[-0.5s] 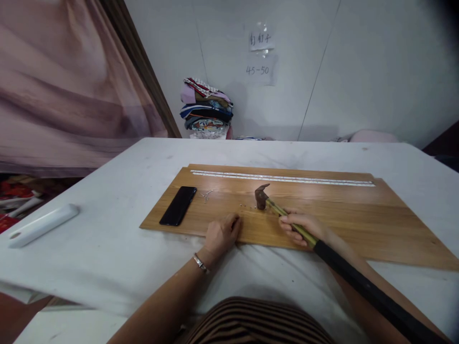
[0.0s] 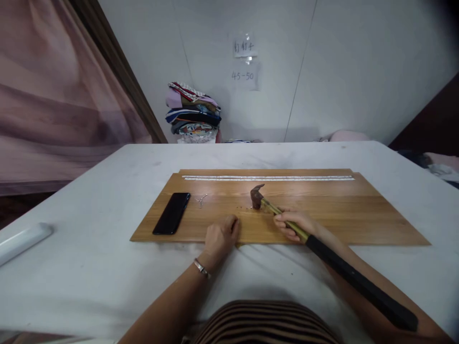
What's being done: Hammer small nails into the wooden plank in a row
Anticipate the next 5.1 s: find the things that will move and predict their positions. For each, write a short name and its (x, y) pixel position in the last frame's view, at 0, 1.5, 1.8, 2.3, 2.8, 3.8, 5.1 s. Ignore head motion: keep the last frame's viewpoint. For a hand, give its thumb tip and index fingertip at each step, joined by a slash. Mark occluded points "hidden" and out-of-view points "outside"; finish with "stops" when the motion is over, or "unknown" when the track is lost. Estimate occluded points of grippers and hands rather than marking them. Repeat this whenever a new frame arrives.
claw hammer with yellow and black handle: (311, 242) (307, 251) (306, 250) stops
left hand: (237, 222)/(236, 226) (238, 221)/(237, 225) (238, 222)/(237, 227) (238, 222)/(237, 227) (235, 220)/(236, 224) (233, 220)/(234, 216) (237, 221)/(235, 228)

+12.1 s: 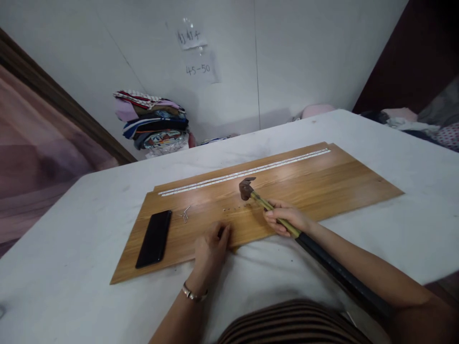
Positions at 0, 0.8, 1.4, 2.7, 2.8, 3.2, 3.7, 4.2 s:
right hand: (266, 215)/(269, 213) (266, 220)/(266, 215) (263, 221)/(266, 218) (262, 222)/(263, 219) (262, 221)/(262, 219) stops

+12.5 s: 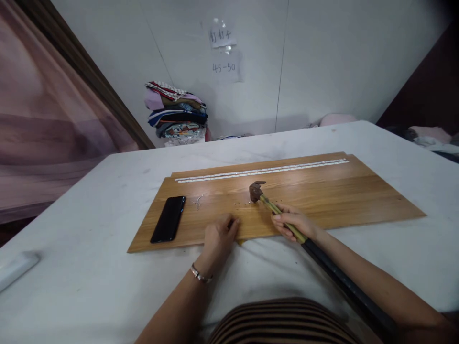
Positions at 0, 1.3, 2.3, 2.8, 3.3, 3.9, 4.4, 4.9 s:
claw hammer with yellow and black handle: (306, 242) (305, 241) (305, 243) (306, 243) (306, 242) (305, 241) (300, 215) (209, 215)
left hand: (237, 221)/(236, 226) (237, 221)/(236, 227) (237, 221)/(235, 227) (237, 221)/(236, 227) (237, 221)/(235, 227) (237, 221)/(236, 227) (242, 186)/(244, 192) (216, 159)/(220, 173)
right hand: (274, 218)/(272, 214) (275, 218)/(271, 213) (273, 219)/(272, 216) (274, 219)/(272, 214) (274, 218)/(270, 213) (274, 218)/(272, 214) (268, 188)/(263, 180) (254, 182)/(244, 169)

